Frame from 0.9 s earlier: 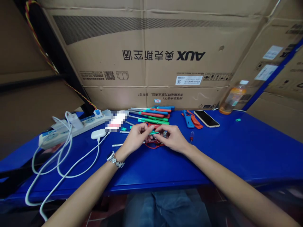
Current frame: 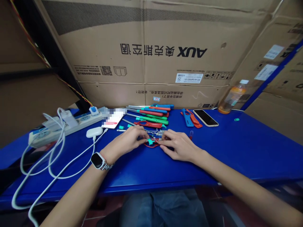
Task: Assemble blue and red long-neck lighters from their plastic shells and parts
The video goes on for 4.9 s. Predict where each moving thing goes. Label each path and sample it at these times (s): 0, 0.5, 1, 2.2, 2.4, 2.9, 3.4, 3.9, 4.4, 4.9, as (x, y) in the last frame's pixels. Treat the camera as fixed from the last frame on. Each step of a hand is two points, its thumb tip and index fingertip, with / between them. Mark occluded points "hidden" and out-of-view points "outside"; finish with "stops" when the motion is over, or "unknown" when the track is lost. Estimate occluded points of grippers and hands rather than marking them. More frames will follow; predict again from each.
red lighter body with long metal neck: (154, 144) (154, 145) (153, 145) (149, 143) (148, 142) (148, 142) (148, 142) (148, 142) (155, 141) (155, 141)
left hand: (148, 139)/(149, 140) (149, 141)/(151, 141) (149, 141)/(150, 142) (146, 144)/(145, 148) (145, 144)/(145, 148) (147, 144)/(145, 147) (147, 143)/(145, 148) (146, 142)/(145, 146) (144, 141)/(144, 140) (140, 129)/(142, 124)
right hand: (162, 146)/(158, 145) (162, 147)/(159, 147) (154, 143)/(156, 141) (149, 142)/(150, 140) (150, 142)/(149, 140) (152, 140)/(151, 141) (152, 140)/(151, 140) (150, 142)/(150, 141) (153, 126)/(153, 125) (158, 122)/(158, 125)

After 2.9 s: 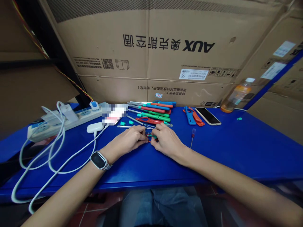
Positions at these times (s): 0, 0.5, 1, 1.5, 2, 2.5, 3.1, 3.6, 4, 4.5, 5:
red lighter body with long metal neck: (150, 139) (150, 139) (150, 140) (157, 138) (157, 138) (157, 138) (157, 138) (155, 138) (156, 138) (156, 136) (155, 141)
red plastic shell half: (151, 120) (151, 120) (151, 120) (150, 121) (152, 119) (159, 129) (157, 131) (157, 136) (158, 136) (158, 134) (158, 139)
left hand: (148, 141)/(147, 144) (148, 140)/(146, 145) (147, 139)/(147, 143) (146, 138)/(146, 137) (142, 126)/(145, 121) (144, 130)/(147, 126) (143, 132)/(143, 129) (144, 137)/(144, 137) (144, 137)/(143, 138) (145, 135)/(147, 129) (145, 139)/(146, 137)
right hand: (154, 137)/(153, 138) (154, 137)/(153, 137) (152, 139)/(152, 138) (155, 123)/(154, 122) (160, 120)/(160, 123) (168, 124)/(166, 126) (163, 135)/(162, 129) (164, 139)/(162, 134) (164, 139)/(164, 136) (165, 140)/(163, 133) (161, 144)/(159, 138)

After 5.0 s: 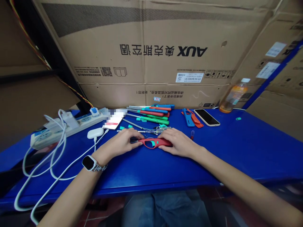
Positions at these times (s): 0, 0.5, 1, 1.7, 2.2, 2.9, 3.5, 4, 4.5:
red plastic shell half: (157, 142) (157, 133) (156, 134) (160, 139) (160, 140) (155, 140) (155, 139) (157, 138) (160, 136)
left hand: (144, 142)/(145, 141) (147, 146)/(148, 138) (149, 144)/(149, 142) (148, 143)/(152, 138) (147, 143)/(149, 144) (148, 143)/(152, 142) (148, 143)/(148, 143) (150, 146)/(148, 146) (151, 151)/(148, 146)
right hand: (160, 147)/(158, 141) (161, 137)/(158, 134) (160, 137)/(157, 135) (166, 142)/(161, 142) (167, 141)/(164, 144) (160, 142)/(160, 144) (160, 143)/(159, 143) (164, 141)/(162, 141) (167, 140)/(166, 141)

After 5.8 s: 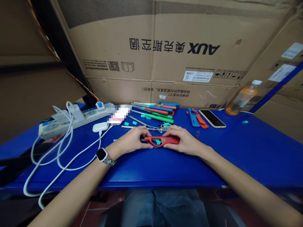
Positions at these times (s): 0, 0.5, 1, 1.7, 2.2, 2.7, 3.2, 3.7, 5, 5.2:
red lighter body with long metal neck: (160, 143) (159, 143) (159, 144) (159, 141) (157, 140) (161, 142) (169, 141) (154, 143) stops
red plastic shell half: (162, 141) (161, 141) (161, 141) (160, 139) (158, 139) (162, 141) (170, 140) (157, 143) stops
small teal lighter trigger: (158, 142) (157, 142) (157, 143) hidden hidden hidden hidden (151, 142) stops
screwdriver with translucent purple handle: (197, 136) (197, 136) (197, 136) (197, 136) (197, 136) (197, 136) (195, 136) (173, 121) stops
left hand: (155, 147)/(150, 142) (153, 147)/(151, 141) (156, 148)/(150, 143) (153, 140)/(153, 139) (155, 142)/(153, 139) (158, 144)/(158, 144) (175, 145)/(174, 141) (161, 131)/(160, 132) (159, 134)/(157, 133) (158, 133)/(156, 134)
right hand: (164, 147)/(163, 139) (162, 147)/(161, 140) (161, 147)/(161, 141) (163, 145)/(165, 142) (164, 143)/(163, 143) (169, 143)/(165, 135) (191, 135)/(193, 131) (169, 115)/(169, 112) (172, 114)/(176, 115) (171, 115)/(175, 117)

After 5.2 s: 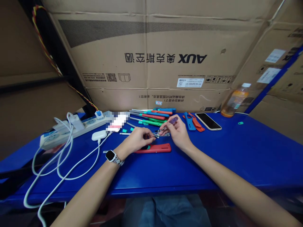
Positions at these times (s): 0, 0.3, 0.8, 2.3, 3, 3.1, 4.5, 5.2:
red lighter body with long metal neck: (151, 149) (151, 149) (151, 149) (157, 145) (158, 144) (152, 146) stops
red plastic shell half: (154, 148) (154, 148) (154, 148) (159, 144) (160, 143) (156, 145) stops
left hand: (155, 138)/(154, 140) (154, 138)/(152, 140) (155, 137)/(153, 140) (164, 148)/(161, 143) (164, 142)/(162, 136) (165, 125)/(164, 122) (173, 119)/(166, 114) (170, 119)/(173, 121)
right hand: (165, 121)/(170, 122) (165, 123)/(168, 123) (166, 122)/(169, 123) (165, 124)/(169, 126) (161, 127)/(164, 127) (161, 127)/(163, 127) (164, 127)/(170, 126) (164, 127)/(159, 125)

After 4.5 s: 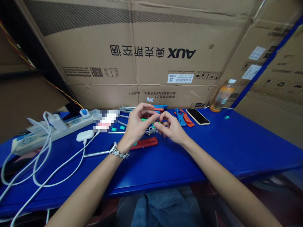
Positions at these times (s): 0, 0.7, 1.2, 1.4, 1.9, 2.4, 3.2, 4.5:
red lighter body with long metal neck: (140, 144) (140, 144) (140, 144) (140, 144) (140, 144) (140, 144) (146, 141) (142, 144)
screwdriver with translucent purple handle: (160, 122) (159, 121) (159, 121) (158, 121) (158, 122) (158, 122) (156, 124) (174, 141)
left hand: (162, 115)/(156, 111) (159, 116)/(162, 118) (161, 116)/(162, 118) (159, 116)/(162, 116) (158, 116)/(162, 115) (160, 116)/(158, 118) (157, 143)/(155, 140) (145, 150)/(145, 140)
right hand: (153, 124)/(160, 123) (153, 124)/(149, 123) (153, 125)/(154, 122) (155, 123)/(156, 125) (156, 124)/(154, 121) (153, 125)/(155, 121) (154, 119)/(153, 119) (165, 135)/(171, 136)

